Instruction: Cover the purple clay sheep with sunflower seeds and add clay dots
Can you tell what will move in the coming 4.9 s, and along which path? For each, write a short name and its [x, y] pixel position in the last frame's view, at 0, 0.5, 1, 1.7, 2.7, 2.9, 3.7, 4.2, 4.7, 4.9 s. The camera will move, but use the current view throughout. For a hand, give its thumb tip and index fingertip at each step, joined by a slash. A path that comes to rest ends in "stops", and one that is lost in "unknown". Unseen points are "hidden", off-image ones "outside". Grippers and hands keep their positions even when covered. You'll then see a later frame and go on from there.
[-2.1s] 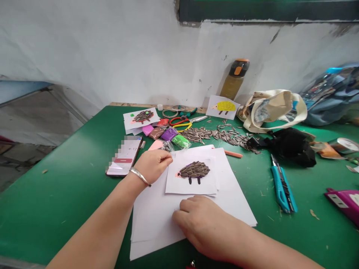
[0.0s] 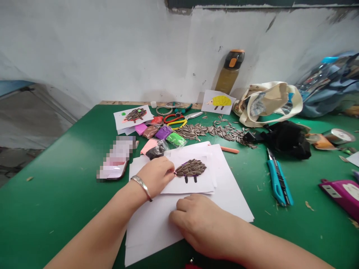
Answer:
right hand: [183, 226]/[183, 230] [183, 202]/[180, 204] [182, 185]/[173, 179] [179, 184]/[177, 184] [183, 186]/[176, 182] [179, 184]/[174, 182] [180, 185]/[175, 184] [178, 182]/[173, 183] [179, 156]/[180, 163] [171, 130]/[171, 135]

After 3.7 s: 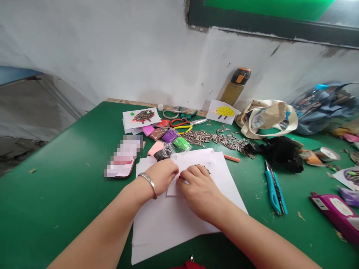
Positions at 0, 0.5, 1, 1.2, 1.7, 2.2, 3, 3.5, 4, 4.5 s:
bag of red clay: [164, 123] [164, 123] [164, 123] [164, 123] [163, 122] [169, 133] [184, 160] [187, 161] [187, 163] [189, 164]
left hand: [175, 172]/[176, 179] [176, 172]/[177, 179] [177, 174]/[176, 181] [176, 173]/[176, 180] [178, 174]/[177, 179] [179, 162]/[178, 166] [190, 165]/[186, 167] [190, 165]/[189, 163] [189, 164]/[189, 162] [190, 159]/[190, 162]
right hand: [186, 188]/[182, 187] [185, 185]/[180, 186] [188, 160]/[188, 167] [180, 135]/[179, 139] [167, 126]/[164, 127] unknown

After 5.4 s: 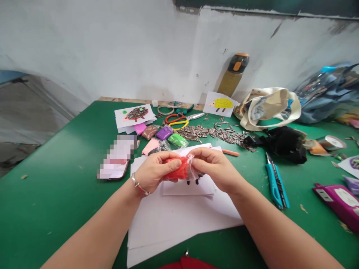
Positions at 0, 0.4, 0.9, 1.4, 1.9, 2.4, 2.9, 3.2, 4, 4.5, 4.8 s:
bag of red clay: [179, 169] [180, 171] [180, 171] [180, 171] [180, 170] [180, 170] [181, 167] [173, 156] [175, 153] stops
left hand: [184, 161]/[185, 162] [185, 163]/[185, 165] [185, 163]/[185, 165] [185, 163]/[184, 165] [186, 163]/[183, 165] [188, 162]/[184, 165] [186, 160]/[182, 162] [175, 147]/[175, 153] [177, 156]/[178, 148] [188, 167]/[191, 176] [187, 165]/[188, 170]
right hand: [191, 162]/[187, 158] [192, 166]/[186, 159] [191, 165]/[187, 160] [190, 168]/[187, 159] [193, 162]/[188, 161] [194, 161]/[193, 163] [195, 156]/[191, 159] [197, 148]/[194, 152] [196, 148]/[194, 163] [186, 159]/[187, 180] [191, 153]/[187, 172]

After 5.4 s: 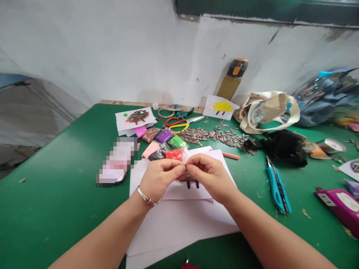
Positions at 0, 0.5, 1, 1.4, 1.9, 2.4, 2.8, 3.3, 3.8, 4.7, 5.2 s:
small red clay dot: [186, 166] [185, 171] [185, 167] [185, 168] [185, 172] [184, 168] [184, 166] [184, 166] [184, 164] [174, 180] [174, 180]
left hand: [188, 167]/[187, 172] [188, 172]/[187, 177] [187, 168]/[186, 173] [189, 170]/[186, 173] [190, 175]/[188, 181] [189, 170]/[187, 176] [188, 168]/[189, 176] [188, 166]/[189, 176] [185, 164]/[189, 171] [172, 153]/[175, 157] [171, 153]/[176, 156]
right hand: [187, 167]/[186, 168] [185, 171]/[186, 170] [187, 167]/[186, 168] [184, 169]/[185, 168] [186, 175]/[184, 171] [183, 168]/[184, 168] [183, 167]/[184, 167] [182, 168]/[181, 169] [186, 169]/[183, 168] [178, 178]/[175, 182] [178, 180]/[174, 185]

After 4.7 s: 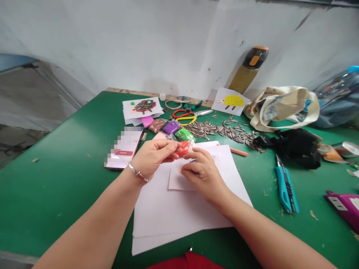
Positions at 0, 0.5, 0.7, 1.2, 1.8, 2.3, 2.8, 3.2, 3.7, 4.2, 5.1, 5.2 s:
left hand: [181, 143]/[183, 148] [180, 143]/[184, 147] [179, 143]/[183, 147] [176, 148]/[180, 151] [177, 164]/[179, 170] [177, 165]/[177, 171] [177, 165]/[178, 171] [178, 167]/[178, 172] stops
right hand: [184, 169]/[181, 173] [183, 171]/[179, 176] [186, 171]/[180, 174] [193, 181]/[182, 181] [196, 184]/[182, 179] [195, 184]/[183, 180] [192, 184]/[181, 179] [194, 184]/[183, 180] [191, 184]/[180, 177] [192, 183]/[181, 176] stops

